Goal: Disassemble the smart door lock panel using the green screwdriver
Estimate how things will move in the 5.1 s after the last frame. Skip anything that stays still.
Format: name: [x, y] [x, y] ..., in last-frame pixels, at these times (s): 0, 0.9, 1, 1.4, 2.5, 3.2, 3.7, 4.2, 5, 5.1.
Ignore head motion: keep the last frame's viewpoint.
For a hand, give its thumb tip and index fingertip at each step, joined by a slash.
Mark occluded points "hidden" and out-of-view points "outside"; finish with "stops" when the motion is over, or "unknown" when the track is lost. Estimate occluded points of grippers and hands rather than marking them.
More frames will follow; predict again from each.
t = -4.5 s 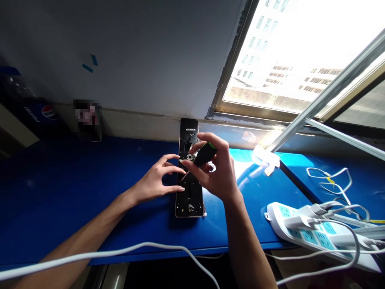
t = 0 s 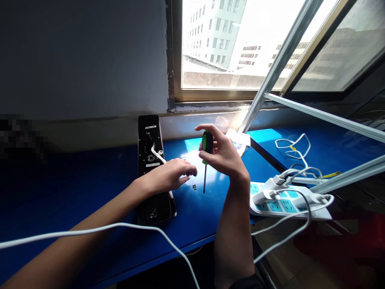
green and black screwdriver: [206, 153] [168, 151] [167, 150] [166, 150] [155, 159] [158, 159] [161, 155] [157, 157] [161, 153] [163, 155]
left hand: [188, 178]/[194, 180] [161, 192]/[167, 181] [161, 192]/[167, 181] [161, 192]/[166, 182] [160, 192]/[163, 180] stops
right hand: [203, 154]/[195, 132] [162, 156]/[159, 126] [160, 155]/[160, 126] [157, 154]/[159, 128] [135, 162]/[137, 151] [153, 167]/[141, 148] [154, 160]/[145, 137] [152, 166]/[142, 139] [158, 160]/[152, 125] [156, 160]/[152, 130]

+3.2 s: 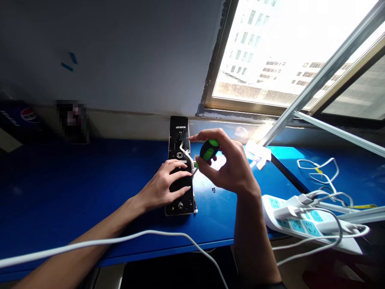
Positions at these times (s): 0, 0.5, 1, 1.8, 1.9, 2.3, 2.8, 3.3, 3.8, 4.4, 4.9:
green and black screwdriver: [205, 155] [208, 152] [206, 153] [209, 151] [210, 153] [213, 153] [214, 153] [213, 154] [213, 153] [218, 153] [225, 151]
left hand: [188, 187]/[191, 176] [188, 187]/[192, 176] [188, 187]/[192, 177] [188, 187]/[192, 175] [188, 187]/[192, 175] [188, 188]/[193, 175] [188, 188]/[193, 176] [188, 188]/[192, 176] [188, 187]/[192, 176] [190, 185]/[193, 177] [191, 180]/[197, 180]
right hand: [197, 161]/[195, 143] [198, 155]/[200, 135] [196, 161]/[200, 136] [202, 156]/[209, 126] [200, 156]/[207, 130] [202, 156]/[208, 131] [204, 159]/[210, 129] [203, 159]/[209, 130] [205, 159]/[210, 131] [209, 157]/[217, 130] [220, 152]/[222, 130]

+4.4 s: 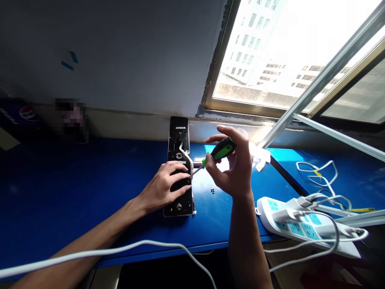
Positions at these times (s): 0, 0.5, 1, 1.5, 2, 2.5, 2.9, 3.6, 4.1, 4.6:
green and black screwdriver: [217, 154] [224, 152] [236, 155] [238, 159] [236, 158] [232, 158] [216, 161] [212, 163] [210, 168] [210, 176]
small black screw: [191, 176] [193, 178] [211, 177] [214, 187] hidden hidden hidden hidden hidden hidden
left hand: [188, 186]/[192, 177] [190, 181]/[196, 181] [202, 178]/[203, 185] [208, 186]/[209, 191] [205, 182]/[202, 190] [205, 179]/[206, 184] [178, 191]/[192, 185] [184, 215]/[195, 194] [185, 216]/[194, 201] [187, 216]/[192, 202]
right hand: [209, 158]/[216, 131] [220, 153]/[222, 131] [231, 157]/[228, 137] [234, 161]/[229, 142] [232, 161]/[228, 141] [227, 160]/[225, 139] [211, 164]/[208, 143] [206, 166]/[205, 143] [203, 172]/[200, 150] [198, 172]/[201, 159]

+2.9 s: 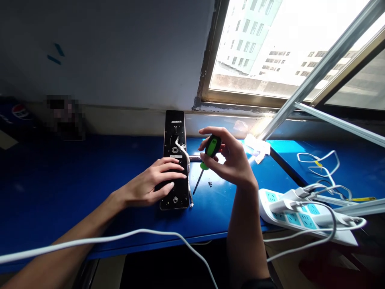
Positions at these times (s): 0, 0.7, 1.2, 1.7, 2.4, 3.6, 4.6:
green and black screwdriver: [209, 153] [204, 156] [202, 161] [202, 169] [200, 188] [207, 178] [207, 177]
left hand: [173, 185]/[187, 179] [180, 208]/[191, 188] [181, 209]/[190, 194] [183, 209]/[188, 195] [182, 216]/[192, 194] stops
right hand: [204, 157]/[200, 135] [199, 159]/[196, 136] [195, 165]/[191, 143] [190, 165]/[191, 152] [191, 191]/[177, 186] [196, 181]/[186, 169] [197, 180]/[187, 164]

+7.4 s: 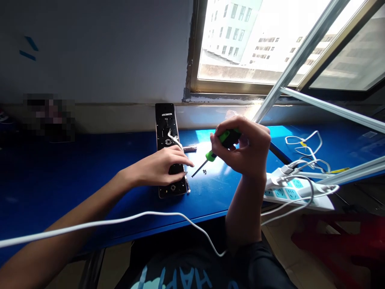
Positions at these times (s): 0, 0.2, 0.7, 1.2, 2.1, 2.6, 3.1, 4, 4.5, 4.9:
green and black screwdriver: [219, 148] [229, 143] [237, 142] [235, 139] [189, 160] stops
black metal lock back plate: [169, 147] [169, 147] [169, 147] [169, 147] [169, 147] [169, 147] [169, 151] [207, 113] [221, 142] [216, 153]
white sleeved lock cable: [180, 146] [180, 146] [180, 146] [180, 146] [180, 146] [180, 146] [180, 146] [185, 123] [189, 155] [189, 165]
small black screw: [192, 177] [200, 170] [207, 167] hidden hidden hidden hidden hidden hidden hidden
left hand: [189, 176]/[197, 170] [199, 176]/[198, 176] [203, 166]/[204, 171] [201, 165]/[202, 169] [172, 155]/[165, 135] [172, 155]/[164, 134] [172, 155]/[162, 133] [181, 122]/[184, 127] [200, 139]/[190, 146] [202, 148]/[195, 154]
right hand: [213, 139]/[218, 141] [223, 134]/[228, 138] [231, 136]/[233, 136] [227, 133]/[232, 133] [187, 156]/[188, 154] [177, 133]/[179, 136] [162, 122]/[163, 125] [208, 76]/[205, 79] [208, 117]/[210, 123] [201, 134]/[201, 132]

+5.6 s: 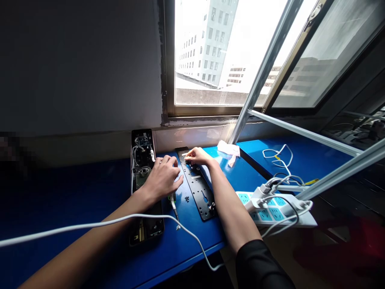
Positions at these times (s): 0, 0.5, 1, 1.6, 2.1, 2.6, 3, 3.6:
black metal lock back plate: [197, 181] [197, 181] [195, 181] [184, 178] [171, 174] stops
white sleeved lock cable: [172, 197] [172, 191] [167, 191] [176, 187] [176, 180] [154, 182] [158, 156] [149, 158]
left hand: [183, 175]/[176, 180] [181, 174]/[173, 179] [174, 173]/[165, 178] [182, 170]/[173, 175] [178, 160]/[168, 168] [161, 158]/[157, 162] [139, 150]/[141, 141] [145, 158]/[142, 144]

